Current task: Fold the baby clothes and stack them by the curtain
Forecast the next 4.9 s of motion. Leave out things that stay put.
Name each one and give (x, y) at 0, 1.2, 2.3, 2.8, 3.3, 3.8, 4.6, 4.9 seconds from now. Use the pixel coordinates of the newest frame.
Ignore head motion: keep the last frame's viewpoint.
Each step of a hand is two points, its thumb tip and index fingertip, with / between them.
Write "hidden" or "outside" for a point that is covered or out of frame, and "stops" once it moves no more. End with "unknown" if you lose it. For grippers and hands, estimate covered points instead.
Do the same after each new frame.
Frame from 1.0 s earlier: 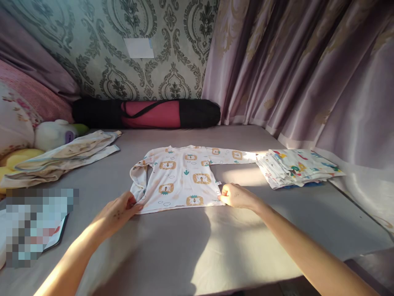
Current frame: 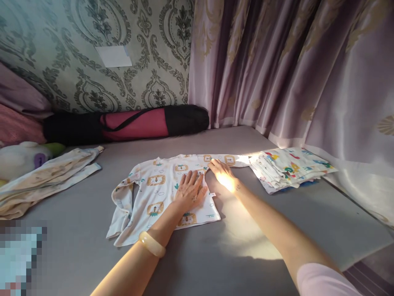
left hand: (204, 188)/(202, 175) (107, 202)/(107, 206) (73, 189)/(75, 184) unknown
right hand: (211, 170)/(208, 170) (202, 224)/(198, 226) (139, 205)/(146, 184) (150, 168)/(146, 170) (135, 174)/(140, 163) (138, 172)/(139, 163) (143, 168)/(142, 162) (131, 179)/(131, 180)

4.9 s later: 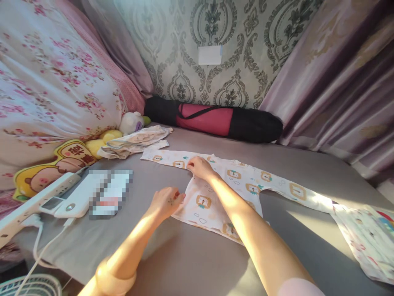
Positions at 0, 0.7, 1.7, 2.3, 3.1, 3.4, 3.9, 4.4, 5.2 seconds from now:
left hand: (183, 195)/(178, 203) (177, 206)/(179, 209) (200, 195)/(202, 189) (204, 215)/(204, 190) (226, 220)/(226, 198) (224, 218)/(224, 197) (211, 213)/(211, 194) (209, 212)/(210, 194) (213, 214)/(214, 196)
right hand: (189, 166)/(188, 166) (191, 163)/(187, 163) (221, 183)/(220, 173) (240, 239)/(231, 217) (243, 210)/(244, 194) stops

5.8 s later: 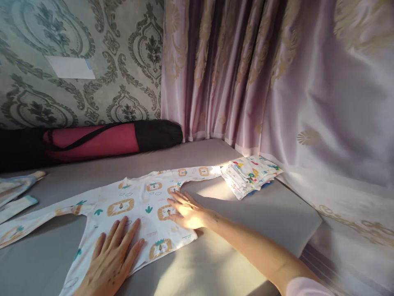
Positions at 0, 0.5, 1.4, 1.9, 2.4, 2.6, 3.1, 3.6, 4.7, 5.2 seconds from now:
right hand: (169, 219)/(167, 201) (230, 254)/(221, 233) (212, 169)/(209, 169) (215, 157)/(214, 157) (213, 152)/(213, 154) (212, 151)/(212, 153) (205, 143)/(206, 145) (200, 143)/(201, 144) (157, 145)/(157, 143) (150, 162)/(147, 166)

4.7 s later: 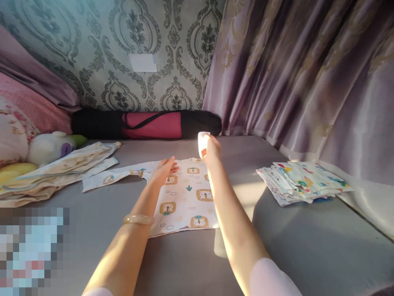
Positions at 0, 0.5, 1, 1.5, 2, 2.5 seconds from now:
left hand: (175, 157)/(177, 161) (171, 162)/(169, 163) (165, 167)/(163, 156) (162, 171)/(166, 165) (167, 169)/(169, 166) (155, 163)/(158, 160)
right hand: (204, 134)/(203, 133) (194, 149)/(190, 152) (193, 162)/(199, 156) (193, 164)/(201, 157) (184, 167)/(185, 160) (165, 169)/(165, 159)

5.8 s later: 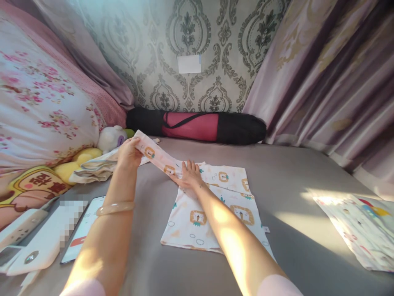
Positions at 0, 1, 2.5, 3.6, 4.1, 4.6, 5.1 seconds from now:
left hand: (142, 140)/(142, 137) (189, 185)/(192, 176) (184, 181)/(185, 175) (201, 171)/(202, 165) (203, 172)/(198, 164) (203, 173)/(196, 164) (207, 174)/(205, 165)
right hand: (171, 175)/(184, 162) (232, 166)/(229, 163) (190, 159)/(191, 160) (205, 173)/(206, 164) (214, 177)/(217, 167) (230, 178)/(235, 169) (229, 174)/(227, 164)

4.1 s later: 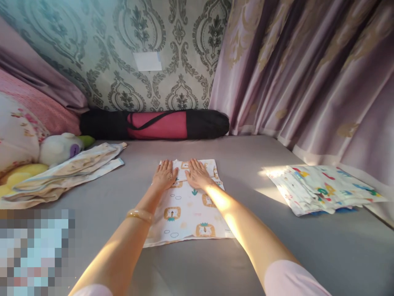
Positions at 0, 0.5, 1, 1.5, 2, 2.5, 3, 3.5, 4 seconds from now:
left hand: (176, 169)/(170, 162) (176, 169)/(169, 162) (179, 170)/(178, 161) (184, 171)/(183, 161) (180, 172)/(178, 162) (177, 180)/(175, 168) (173, 201)/(175, 184) (188, 233)/(192, 209) (152, 251)/(166, 229)
right hand: (186, 171)/(189, 162) (201, 170)/(206, 160) (199, 166)/(197, 158) (194, 169)/(191, 160) (185, 174)/(181, 165) (195, 176)/(193, 165) (207, 195)/(202, 182) (199, 238)/(188, 222) (232, 259)/(214, 242)

